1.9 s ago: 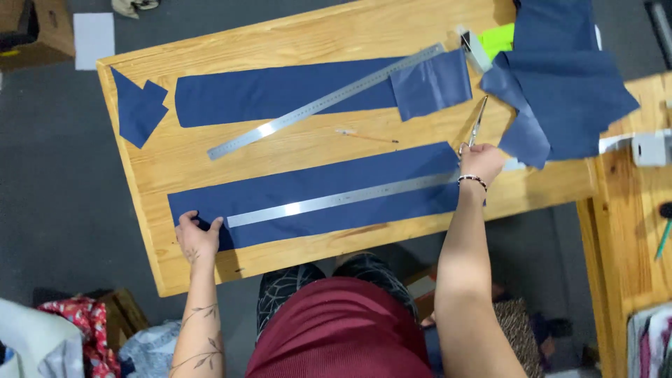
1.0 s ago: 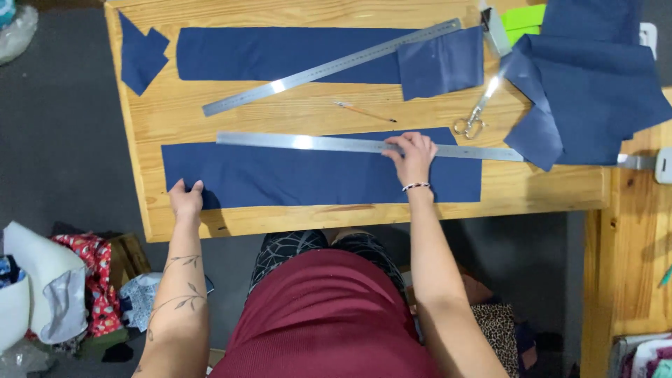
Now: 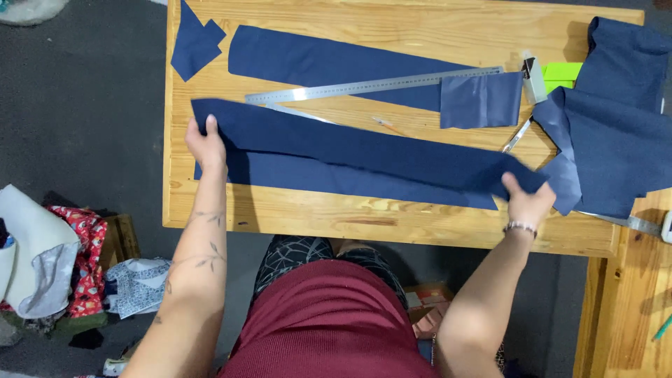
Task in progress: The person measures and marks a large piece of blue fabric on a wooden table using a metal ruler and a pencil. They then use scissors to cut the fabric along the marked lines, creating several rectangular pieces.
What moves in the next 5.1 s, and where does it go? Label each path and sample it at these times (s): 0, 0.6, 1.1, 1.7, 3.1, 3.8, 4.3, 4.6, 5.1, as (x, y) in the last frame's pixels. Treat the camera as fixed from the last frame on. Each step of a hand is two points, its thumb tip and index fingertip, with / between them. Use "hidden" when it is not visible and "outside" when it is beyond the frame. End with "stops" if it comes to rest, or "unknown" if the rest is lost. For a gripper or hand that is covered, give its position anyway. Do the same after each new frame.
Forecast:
long steel ruler: (310, 116) (310, 116) (310, 116) (310, 116) (401, 160) (396, 165) (397, 176) stops
long blue fabric panel: (368, 150) (375, 103) (378, 98) stops
narrow blue fabric strip: (341, 181) (341, 181) (344, 170) (335, 178) (304, 176) (290, 177) (276, 181) (270, 185) (260, 183)
left hand: (211, 114)/(202, 111) (243, 95)/(218, 81) (272, 178)/(239, 159) (270, 180)/(236, 167) (196, 188)/(188, 179) (248, 190)/(223, 162) (242, 194)/(217, 166) (228, 196)/(206, 170) (215, 195)/(197, 170)
right hand: (500, 172)/(520, 170) (474, 140)/(502, 125) (415, 193)/(447, 178) (406, 184)/(434, 163) (370, 174)/(387, 155) (345, 178)/(357, 158) (316, 194)/(334, 172) (310, 201)/(329, 177) (300, 197)/(319, 173)

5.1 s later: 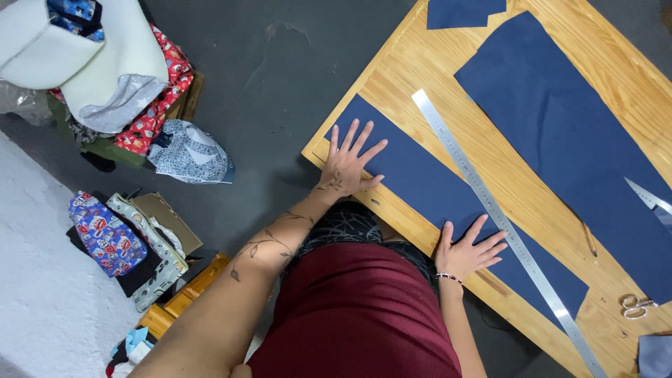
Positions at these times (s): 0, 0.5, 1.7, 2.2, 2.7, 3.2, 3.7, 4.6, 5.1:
narrow blue fabric strip: (446, 200) (445, 199) (453, 208) (452, 209) (446, 214) (436, 221) (443, 225) (444, 228) (438, 227)
left hand: (384, 173)/(389, 140) (383, 173)/(388, 139) (378, 166)/(377, 128) (370, 160)/(378, 132) (364, 169)/(372, 143) (357, 177)/(365, 152) (360, 182)/(367, 155) (371, 184)/(367, 151) (386, 169)/(362, 133)
right hand: (449, 222)/(485, 216) (448, 222)/(485, 216) (510, 280)/(545, 292) (515, 270)/(543, 281) (510, 275)/(542, 293) (500, 283)/(534, 301) (502, 285)/(534, 302) stops

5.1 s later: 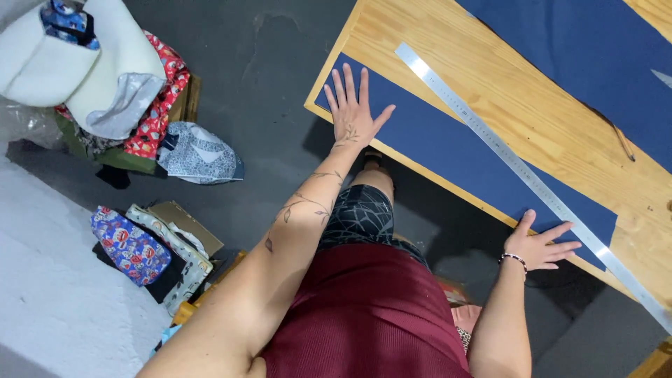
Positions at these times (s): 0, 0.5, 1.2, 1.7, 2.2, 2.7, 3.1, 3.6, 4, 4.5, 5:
narrow blue fabric strip: (459, 158) (457, 158) (461, 159) (466, 161) (467, 161) (471, 163) (465, 161) (478, 141) (490, 144) (500, 145) (548, 127)
left hand: (394, 105)/(364, 68) (392, 105)/(363, 68) (391, 106)/(362, 69) (393, 108)/(363, 69) (392, 110)/(365, 70) (392, 109)/(365, 69) (360, 95)/(327, 72) (358, 85)/(340, 71) (366, 57)/(357, 46) (376, 60)/(375, 38) (515, 89)/(513, 77)
right hand: (534, 212)/(573, 227) (533, 212)/(571, 226) (533, 212)/(572, 226) (533, 213)/(573, 227) (539, 219)/(583, 232) (543, 219)/(587, 234) (542, 217)/(583, 227) (542, 194)/(586, 203) (558, 196)/(611, 201) (559, 193)/(615, 195) (543, 102)/(575, 75)

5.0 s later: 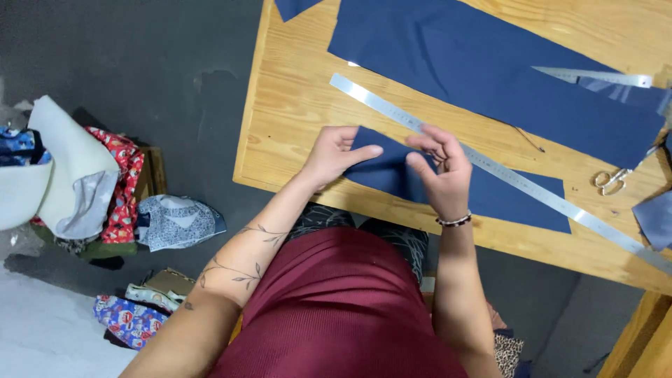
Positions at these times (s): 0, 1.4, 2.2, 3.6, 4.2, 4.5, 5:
metal scissors: (615, 178) (616, 185) (597, 216) (587, 212) (581, 213) (587, 216) (585, 192)
narrow blue fabric strip: (420, 176) (585, 201) (609, 219) (601, 216) (589, 216) (604, 224) (580, 214)
left hand: (383, 150)/(380, 137) (568, 175)/(553, 184) (623, 211)/(618, 205) (611, 194)/(617, 194) (595, 192)/(602, 194) (616, 198)/(617, 208) (580, 187)/(576, 199)
right hand: (409, 156)/(428, 127) (616, 191)/(616, 203) (619, 274)/(651, 233) (601, 262)/(636, 241) (593, 259)/(632, 240) (597, 264)/(636, 241) (584, 234)/(628, 226)

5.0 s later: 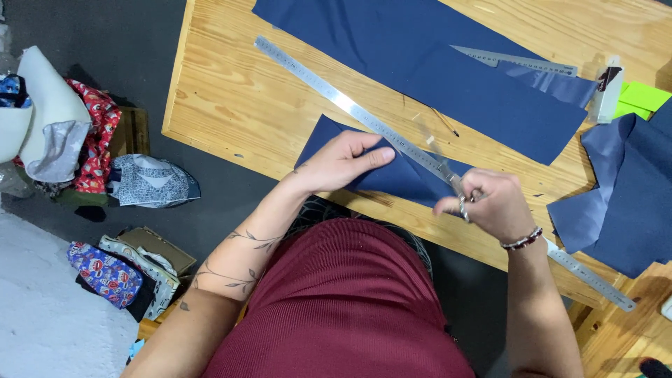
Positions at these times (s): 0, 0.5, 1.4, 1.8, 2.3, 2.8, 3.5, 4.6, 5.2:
metal scissors: (445, 168) (531, 165) (528, 157) stops
long steel ruler: (439, 170) (439, 170) (398, 152) (376, 137) (350, 151) stops
narrow blue fabric strip: (394, 176) (349, 160) (313, 146) (312, 143) (303, 138) (298, 131) (291, 128) (319, 151) (308, 148)
left hand: (392, 147)/(395, 162) (245, 78)/(259, 66) (246, 124)/(221, 109) (232, 120)/(183, 98) (195, 105)/(184, 101) (163, 90)/(153, 84) (226, 128)/(215, 98) (244, 119)/(239, 112) (242, 115)/(237, 110)
right hand: (434, 208)/(475, 205) (507, 180)/(527, 205) (431, 169)/(438, 157) (392, 169)/(406, 149) (295, 167)/(294, 149) (268, 128)/(276, 128) (262, 122)/(274, 127) (391, 194)/(398, 201) (269, 130)/(280, 127)

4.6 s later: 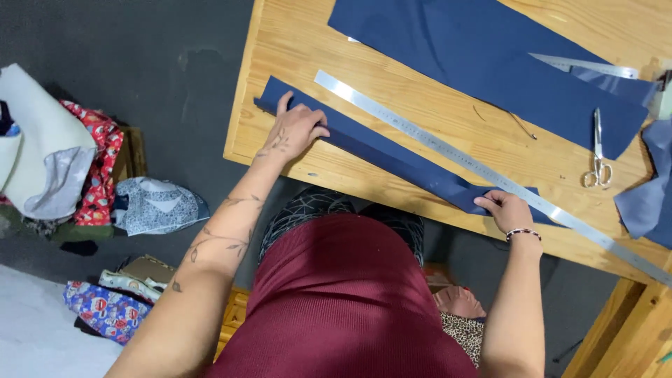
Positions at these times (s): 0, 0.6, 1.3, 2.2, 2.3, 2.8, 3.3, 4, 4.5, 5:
narrow blue fabric strip: (404, 163) (401, 160) (392, 155) (392, 154) (392, 154) (392, 153) (392, 155) (393, 156) stops
left hand: (331, 135)/(322, 129) (325, 131)/(316, 127) (316, 139)/(301, 108) (316, 122)/(279, 96) stops
right hand: (474, 200)/(479, 205) (357, 145)/(363, 141) (357, 138)/(367, 140) (357, 133)/(367, 135) (357, 133)/(367, 135) (358, 133)/(366, 134) (359, 136)/(367, 134) (358, 138)/(366, 135) (355, 137)/(364, 140) (356, 135)/(365, 141)

